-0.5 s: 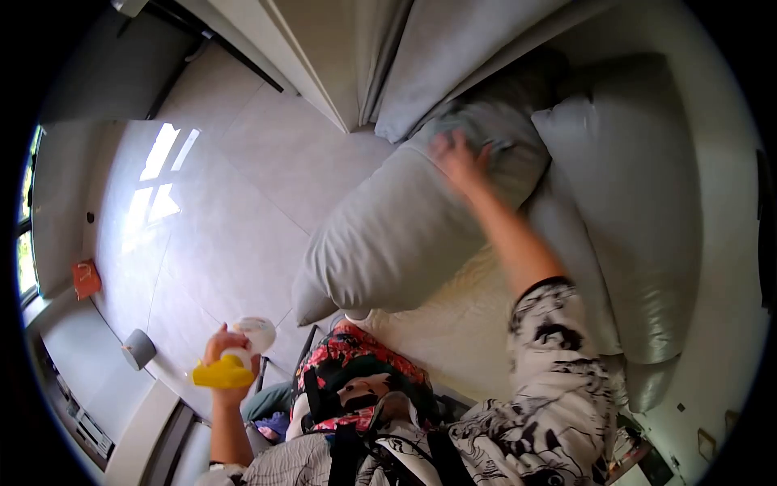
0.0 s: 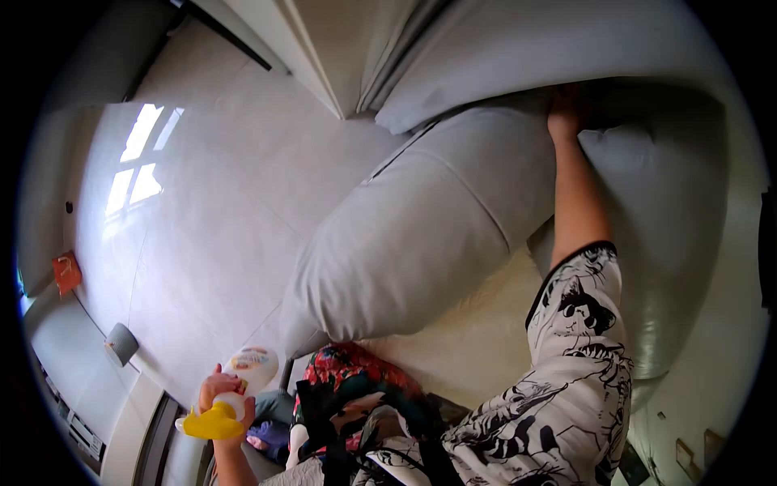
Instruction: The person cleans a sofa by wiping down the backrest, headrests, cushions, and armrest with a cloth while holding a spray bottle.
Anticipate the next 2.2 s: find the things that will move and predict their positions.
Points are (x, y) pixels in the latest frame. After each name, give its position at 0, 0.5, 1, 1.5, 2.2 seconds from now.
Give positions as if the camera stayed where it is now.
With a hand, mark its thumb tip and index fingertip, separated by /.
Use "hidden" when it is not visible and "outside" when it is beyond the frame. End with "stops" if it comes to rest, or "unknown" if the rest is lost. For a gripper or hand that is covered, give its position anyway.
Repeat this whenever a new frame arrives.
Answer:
white spray bottle with yellow trigger: (237, 389) (230, 388) (214, 386) (220, 372) (215, 387)
grey-green cleaning cloth: (474, 145) (440, 142) (411, 140) (394, 150) (373, 162)
left hand: (251, 394)/(232, 386) (241, 392)/(224, 386) (229, 393)/(211, 383) (233, 379)/(217, 375) (228, 392)/(212, 387)
right hand: (551, 92)/(555, 82) (562, 139)/(565, 143) (375, 175)/(381, 172) (462, 97)/(475, 96) (368, 191)/(380, 187)

